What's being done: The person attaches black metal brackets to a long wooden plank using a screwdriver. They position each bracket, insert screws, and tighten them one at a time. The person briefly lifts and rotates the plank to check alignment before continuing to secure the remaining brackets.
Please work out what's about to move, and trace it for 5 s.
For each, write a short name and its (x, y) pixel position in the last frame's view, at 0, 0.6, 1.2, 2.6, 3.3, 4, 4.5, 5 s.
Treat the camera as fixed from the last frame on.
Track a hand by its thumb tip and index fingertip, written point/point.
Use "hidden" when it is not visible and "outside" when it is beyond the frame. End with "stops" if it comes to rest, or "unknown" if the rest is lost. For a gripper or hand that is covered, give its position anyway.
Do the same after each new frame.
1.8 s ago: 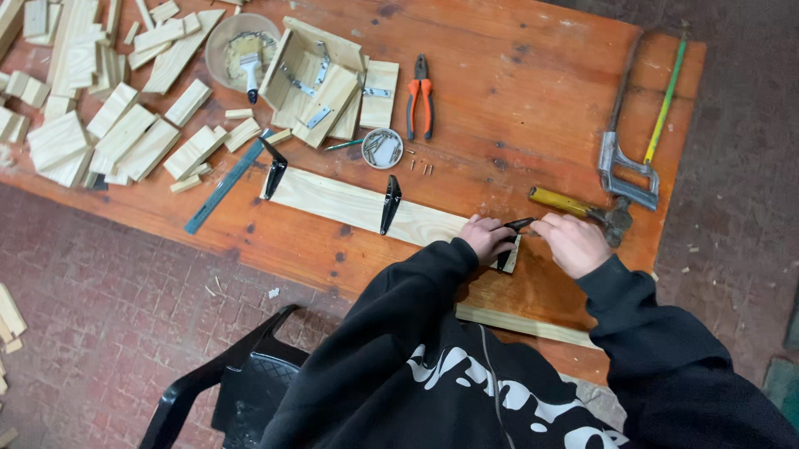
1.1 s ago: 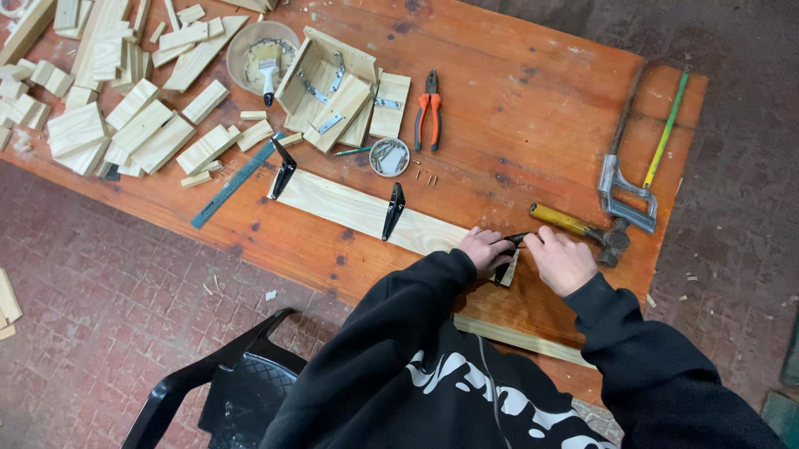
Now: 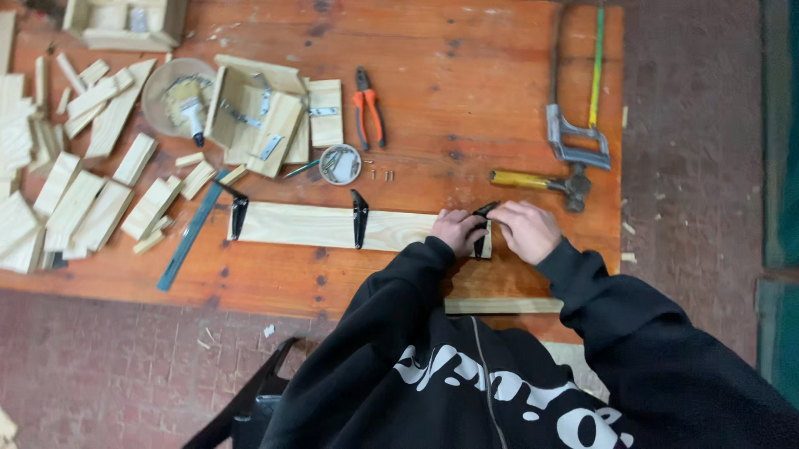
red-handled screwdriver: (492, 221) (496, 217) (499, 218) (525, 238) stops
left hand: (488, 230)/(483, 221) (487, 229)/(482, 219) (486, 229)/(481, 220) (481, 235)/(481, 228) (481, 236)/(478, 233) (484, 239)/(481, 237) (484, 242)/(480, 242) (467, 237)/(461, 238)
right hand: (501, 223)/(493, 218) (503, 219)/(503, 216) (504, 219)/(504, 209) (483, 222)/(488, 224) (482, 222)/(484, 222) (486, 226)/(485, 223) (491, 229)/(493, 226) (478, 247)/(475, 245)

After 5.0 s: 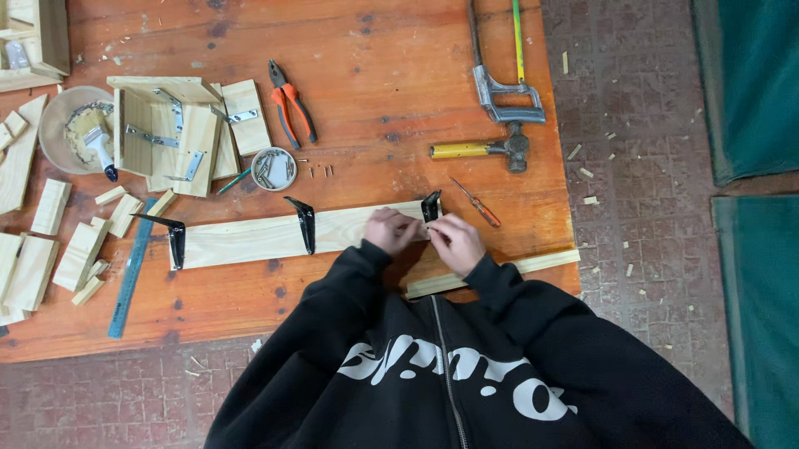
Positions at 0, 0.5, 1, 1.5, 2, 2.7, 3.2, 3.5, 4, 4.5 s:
black metal L-bracket: (431, 207) (431, 207) (431, 207) (431, 207) (431, 207) (422, 213) (386, 198) (383, 177) (381, 156) (380, 151)
small metal screw: (424, 227) (355, 201) (332, 169) (328, 169) stops
left hand: (419, 221)/(414, 223) (366, 224)/(367, 224) (363, 230)/(361, 229) (363, 234)/(360, 234) (388, 238)/(384, 236) (414, 237)/(405, 227) (368, 223)/(363, 224) (356, 201)/(354, 198) (358, 179)/(353, 177) (393, 211)/(392, 204)
right hand: (429, 230)/(427, 228) (350, 199)/(350, 201) (326, 172)/(325, 170) (322, 170)/(321, 169) (388, 154)/(385, 143) (435, 197)/(436, 193) (430, 213)/(428, 208) (425, 198)/(423, 191) (421, 181)/(419, 178) (444, 201)/(445, 200)

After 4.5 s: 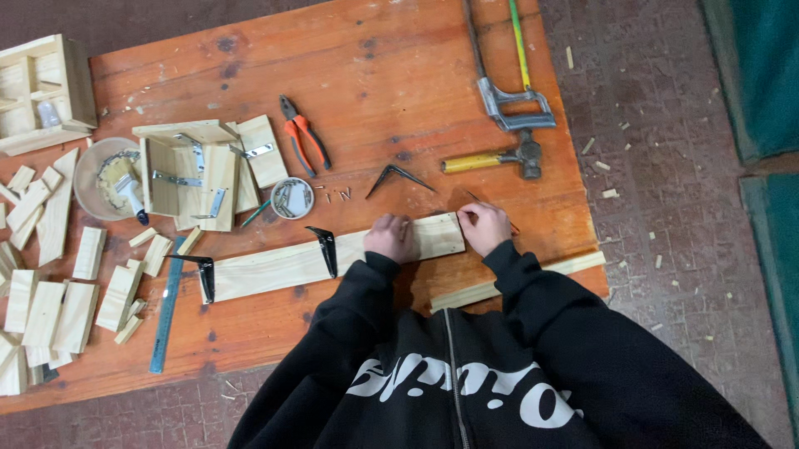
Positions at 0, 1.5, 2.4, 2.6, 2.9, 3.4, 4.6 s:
red-handled screwdriver: (497, 213) (424, 240) (336, 258) (333, 262) (331, 269) (326, 277) (328, 276)
left hand: (410, 227)/(408, 220) (384, 271)/(369, 257) (325, 281)/(321, 277) stops
right hand: (460, 212)/(461, 211) (418, 248)/(421, 241) (320, 272)/(325, 266) (317, 276)/(321, 266) (316, 280)/(315, 270) (319, 281)/(311, 266) (326, 283)/(328, 277)

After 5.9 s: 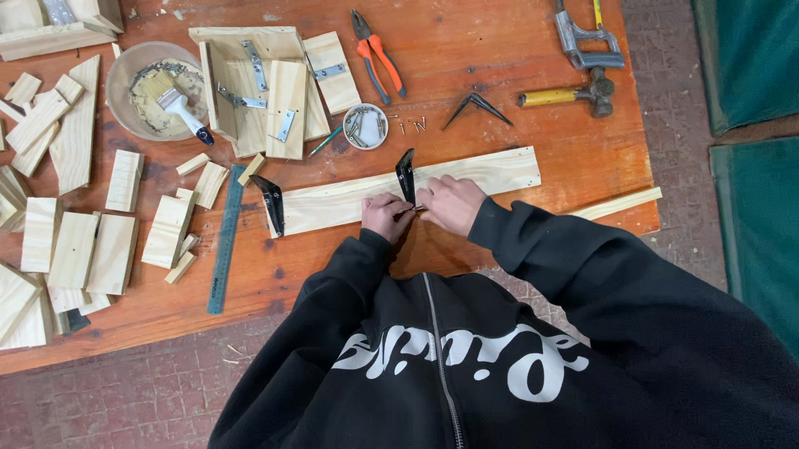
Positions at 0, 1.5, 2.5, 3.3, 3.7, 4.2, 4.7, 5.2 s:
red-handled screwdriver: (421, 208) (441, 223) (445, 211) (445, 211) (444, 217) (444, 179) (411, 165) hidden
small metal screw: hidden (410, 207) (428, 141) (408, 124) stops
left hand: (415, 212)/(412, 207) (418, 200)/(419, 194) (405, 180)/(403, 171) (408, 173)/(402, 171) (406, 179)/(403, 175) (403, 176)/(401, 174) stops
right hand: (423, 215)/(429, 200) (453, 224)/(450, 217) (430, 142)/(429, 142) (448, 195)/(454, 196) (455, 223)/(455, 212) (434, 181)/(438, 175) (410, 161)/(425, 165) (409, 159)/(427, 173)

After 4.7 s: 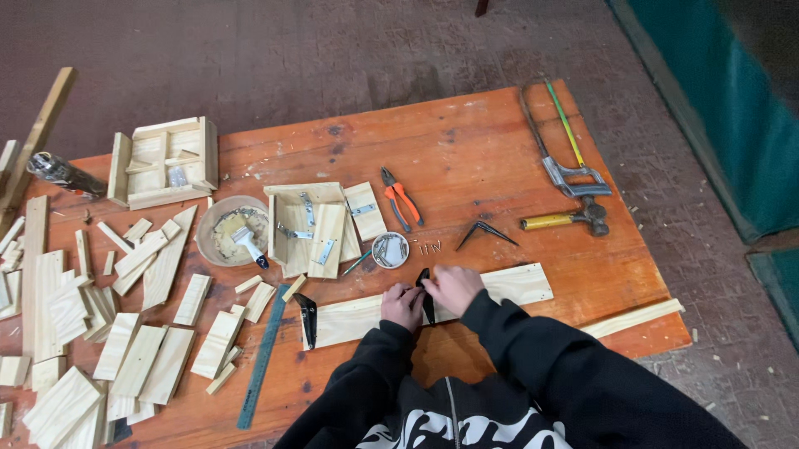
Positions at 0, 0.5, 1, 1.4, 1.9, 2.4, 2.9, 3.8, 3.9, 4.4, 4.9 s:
right hand: (427, 281)/(441, 283) (426, 279)/(442, 290) (422, 286)/(432, 292) (424, 290)/(423, 287) (416, 294)/(422, 299) (429, 292)/(429, 295) (417, 295)/(420, 298) (417, 296)/(423, 296) (418, 299)/(423, 291) (419, 290)/(426, 294) (421, 293)/(423, 290)

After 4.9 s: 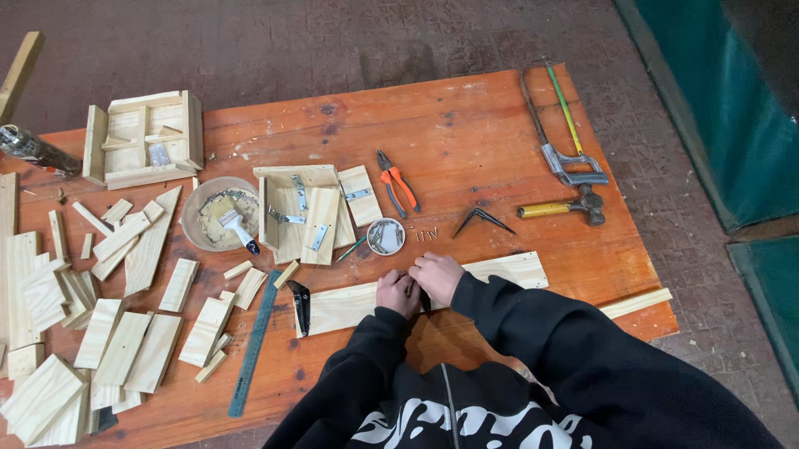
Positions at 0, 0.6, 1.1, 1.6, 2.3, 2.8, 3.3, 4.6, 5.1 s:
red-handled screwdriver: hidden hidden hidden hidden (456, 330) hidden hidden (470, 312) (462, 316)
small metal screw: hidden hidden hidden hidden (412, 281) (445, 300) (445, 293) (442, 229) (440, 229)
left hand: (417, 281)/(416, 280) (418, 281)/(417, 277) (417, 280)/(417, 275) (417, 280)/(416, 276) (418, 282)/(413, 280) (440, 300)/(444, 296) (442, 299)/(440, 296) (425, 304)/(425, 300) (429, 292)/(430, 281)
right hand: (417, 279)/(419, 277) (417, 275)/(423, 266) (431, 278)/(430, 273) (437, 284)/(436, 283) (465, 331)/(464, 331) (446, 311)/(444, 304) (442, 292)/(441, 291) (440, 232)/(440, 231) (463, 327)/(461, 316)

